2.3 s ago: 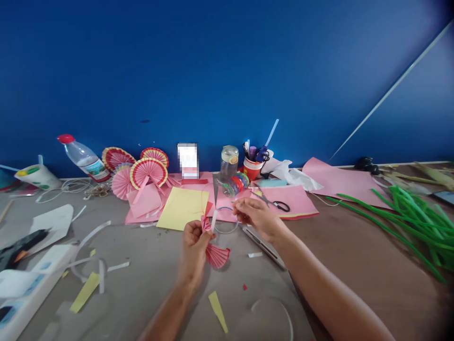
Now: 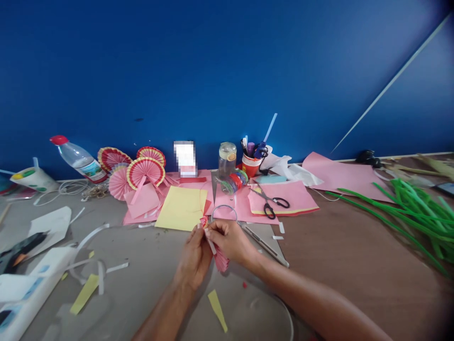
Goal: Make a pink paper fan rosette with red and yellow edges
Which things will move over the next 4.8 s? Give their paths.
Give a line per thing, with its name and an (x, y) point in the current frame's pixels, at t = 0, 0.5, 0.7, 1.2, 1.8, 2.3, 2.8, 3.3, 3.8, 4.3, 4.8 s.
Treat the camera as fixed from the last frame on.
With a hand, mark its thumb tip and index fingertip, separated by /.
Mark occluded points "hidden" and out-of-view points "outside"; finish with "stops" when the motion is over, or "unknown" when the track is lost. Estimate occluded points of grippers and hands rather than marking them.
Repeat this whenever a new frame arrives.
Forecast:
short white strip of double-sided tape: (211, 245) (212, 242) (212, 241) (211, 241) (212, 242) (215, 242) (212, 241) (213, 241) (215, 237) (212, 234) (213, 230)
left hand: (207, 223)/(208, 227) (207, 223)/(209, 227) (210, 224)/(211, 226) (209, 223)/(209, 227) (211, 225)/(210, 228) (210, 225)/(208, 229) (209, 224)/(208, 229) (210, 225)/(207, 231) (213, 228)/(212, 229) (216, 228)/(213, 226) (217, 230)/(215, 225)
right hand: (207, 231)/(213, 241) (207, 229)/(214, 239) (208, 227)/(215, 237) (209, 229)/(213, 236) (210, 228)/(215, 236) (208, 227)/(215, 234) (206, 226)/(211, 235) (207, 226)/(214, 234) (208, 223)/(215, 231) stops

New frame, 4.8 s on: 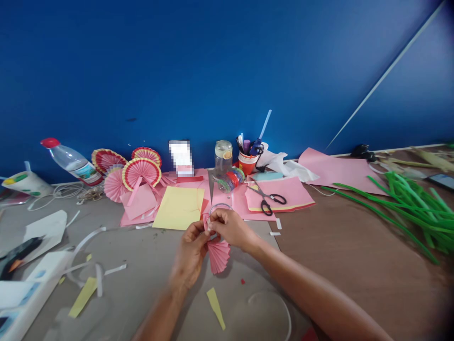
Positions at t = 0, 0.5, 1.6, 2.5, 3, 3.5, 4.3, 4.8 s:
pink pleated paper fan with red and yellow edges: (216, 248) (217, 248) (207, 253) (205, 249) (209, 253) (208, 254) (202, 252) (210, 254)
short white strip of double-sided tape: (210, 229) (210, 228) (207, 231) (221, 221) (205, 229) (205, 232) (204, 226) (209, 226)
right hand: (211, 227)/(211, 228) (214, 227)/(212, 229) (212, 222)/(211, 234) (219, 209)/(220, 214) (205, 222)/(205, 225) (206, 222)/(203, 225) (206, 222)/(210, 216) (212, 218)/(214, 208)

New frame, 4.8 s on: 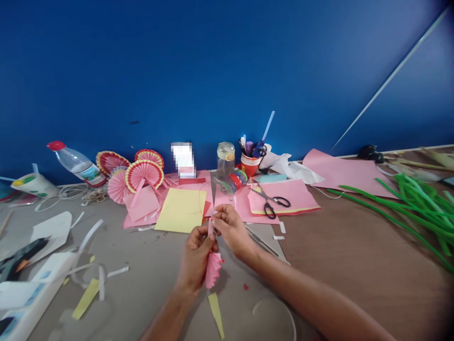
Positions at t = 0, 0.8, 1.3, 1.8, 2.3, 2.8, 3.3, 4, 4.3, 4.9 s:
pink pleated paper fan with red and yellow edges: (212, 259) (208, 255) (220, 263) (217, 263) (226, 254) (251, 257) (225, 211) (222, 208) stops
short white strip of double-sided tape: (211, 229) (204, 225) hidden hidden hidden hidden (215, 217) (214, 215) stops
left hand: (217, 232)/(214, 234) (205, 230)/(203, 226) (212, 235)/(210, 231) (205, 231)/(204, 236) (214, 237)/(211, 230) (220, 246)/(216, 242) (207, 229)/(201, 232) stops
right hand: (214, 222)/(217, 211) (208, 239)/(205, 242) (215, 227)/(209, 231) (211, 229)/(205, 222) (214, 230)/(205, 230) (221, 235)/(210, 227) (214, 233)/(208, 237) (214, 227)/(208, 230) stops

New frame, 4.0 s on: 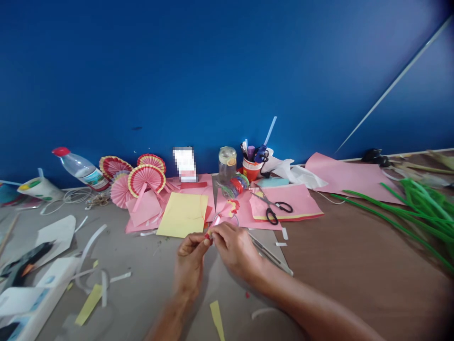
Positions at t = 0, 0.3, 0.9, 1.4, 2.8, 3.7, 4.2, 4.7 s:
right hand: (216, 235)/(210, 238) (215, 236)/(209, 237) (216, 235)/(208, 236) (215, 234)/(206, 236) (217, 239)/(216, 246) (220, 240)/(220, 248) (218, 239)/(215, 246) (219, 238)/(215, 245)

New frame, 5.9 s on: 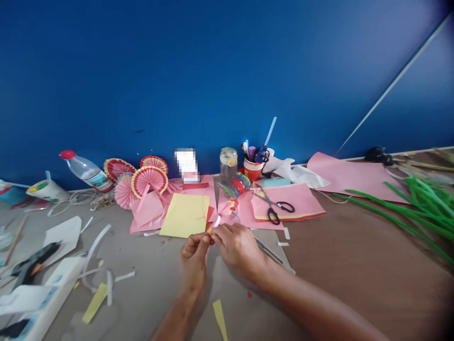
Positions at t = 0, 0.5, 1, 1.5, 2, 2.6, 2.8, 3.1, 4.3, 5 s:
pink pleated paper fan with red and yellow edges: (225, 214) (226, 214) (225, 212) (227, 218) (217, 217) (220, 218) (218, 216) (217, 216) (212, 216) (209, 218)
short white strip of double-sided tape: (216, 223) (219, 223) (217, 221) (219, 230) (210, 228) (212, 230) stops
left hand: (210, 235)/(208, 240) (209, 235)/(208, 240) (209, 236)/(207, 239) (209, 238)/(213, 234) (210, 235)/(208, 237) (215, 239)/(215, 239) stops
right hand: (216, 234)/(215, 239) (216, 234)/(215, 238) (219, 233)/(216, 239) (220, 228)/(227, 232) (216, 236)/(213, 242) (218, 236)/(216, 243) (221, 236)/(220, 244) stops

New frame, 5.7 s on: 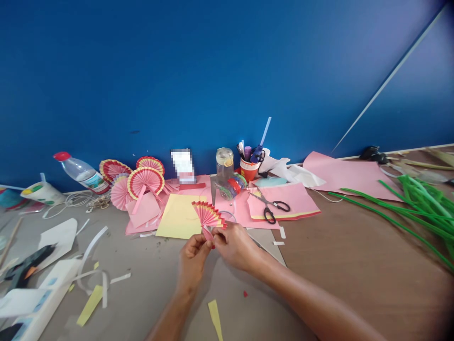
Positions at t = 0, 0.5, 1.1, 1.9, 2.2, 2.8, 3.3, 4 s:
pink pleated paper fan with red and yellow edges: (208, 218) (205, 217) (212, 216) (212, 219) (211, 219) (204, 224) (212, 224) (217, 234)
short white strip of double-sided tape: (208, 233) (206, 232) (209, 233) (209, 235) (211, 237) (262, 260) (262, 260) hidden
left hand: (212, 240)/(212, 237) (208, 237)/(207, 238) (216, 242)/(212, 241) (213, 240)/(210, 244) (213, 239)/(210, 247) (207, 239)/(203, 246) (212, 242)/(209, 246) (218, 251)/(217, 238)
right hand: (219, 238)/(221, 248) (215, 236)/(216, 244) (219, 239)/(220, 247) (220, 241)/(219, 247) (220, 242)/(226, 242) (242, 219)/(246, 221) (218, 228)/(219, 225) (213, 229)/(220, 226)

